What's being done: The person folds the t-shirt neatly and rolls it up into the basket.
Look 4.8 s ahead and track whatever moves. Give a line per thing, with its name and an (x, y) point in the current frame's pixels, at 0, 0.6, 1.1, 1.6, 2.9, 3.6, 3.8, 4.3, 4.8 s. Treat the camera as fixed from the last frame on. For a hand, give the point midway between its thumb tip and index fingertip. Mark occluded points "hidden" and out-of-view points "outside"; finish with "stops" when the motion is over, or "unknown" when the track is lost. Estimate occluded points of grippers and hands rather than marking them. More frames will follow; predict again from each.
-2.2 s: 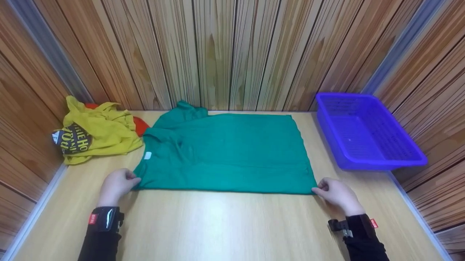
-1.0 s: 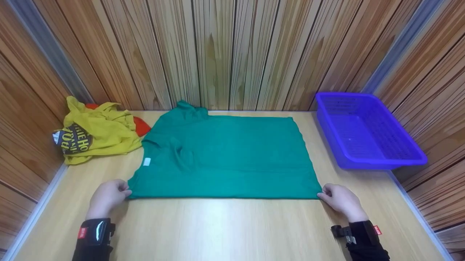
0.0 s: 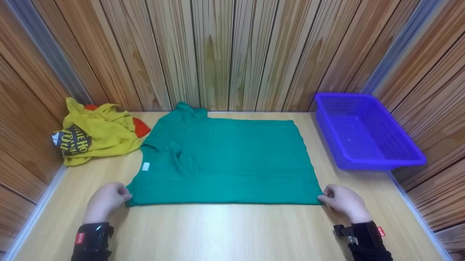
green t-shirt: (225, 160) (226, 160) (225, 164) (226, 170) (227, 175) stops
left hand: (133, 195) (159, 168) (158, 178) (156, 188) (178, 177) (181, 180) stops
right hand: (325, 198) (300, 173) (302, 179) (305, 186) (307, 155) (306, 151) (306, 153) (306, 152) (293, 178)

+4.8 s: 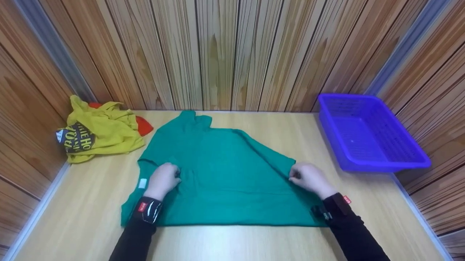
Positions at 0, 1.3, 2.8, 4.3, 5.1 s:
left hand: (183, 179) (169, 155) (166, 155) (193, 180) (169, 149)
right hand: (295, 179) (296, 163) (297, 162) (303, 153) (302, 157)

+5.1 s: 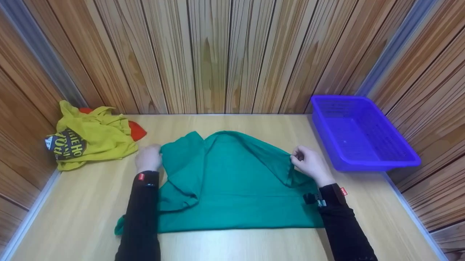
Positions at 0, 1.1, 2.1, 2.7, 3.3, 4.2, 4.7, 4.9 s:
left hand: (163, 153) (164, 166) (157, 115) (165, 108) (159, 116) (153, 155) (154, 174) (153, 182)
right hand: (297, 158) (297, 158) (310, 135) (313, 130) (314, 133) (316, 159) (315, 171) (314, 175)

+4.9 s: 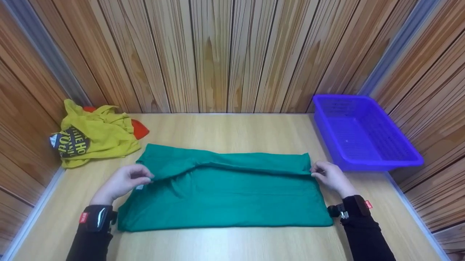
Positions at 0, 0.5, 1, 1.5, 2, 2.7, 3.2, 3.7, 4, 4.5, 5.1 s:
green t-shirt: (225, 188) (225, 189) (224, 189) (225, 190) (225, 190) (225, 190) (225, 190) (226, 185) (227, 177) (229, 167) (230, 164)
left hand: (155, 180) (155, 193) (153, 202) (157, 217) (157, 220) (175, 202) (180, 207) (184, 203) (187, 193) (189, 178) (195, 176)
right hand: (315, 174) (315, 178) (315, 178) (314, 180) (314, 182) (310, 177) (291, 181) (292, 183) (292, 178) (290, 169) unknown

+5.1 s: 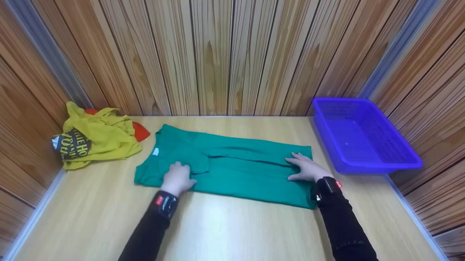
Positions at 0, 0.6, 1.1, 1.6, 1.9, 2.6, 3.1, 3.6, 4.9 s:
green t-shirt: (230, 166) (230, 166) (230, 161) (230, 159) (230, 159) (229, 160) (224, 161) stops
left hand: (196, 178) (214, 185) (207, 176) (206, 168) (225, 181) (238, 182) (220, 168) (216, 163) (232, 189)

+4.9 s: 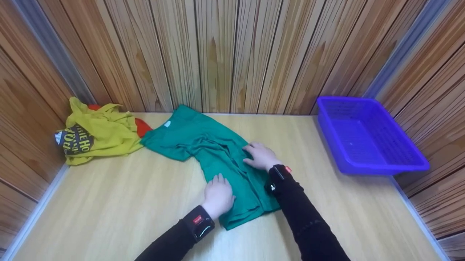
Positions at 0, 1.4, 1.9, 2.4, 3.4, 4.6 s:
left hand: (233, 187) (228, 165) (227, 165) (226, 164) (217, 166) (203, 196)
right hand: (247, 154) (248, 176) (245, 183) (246, 178) (248, 156) (259, 200)

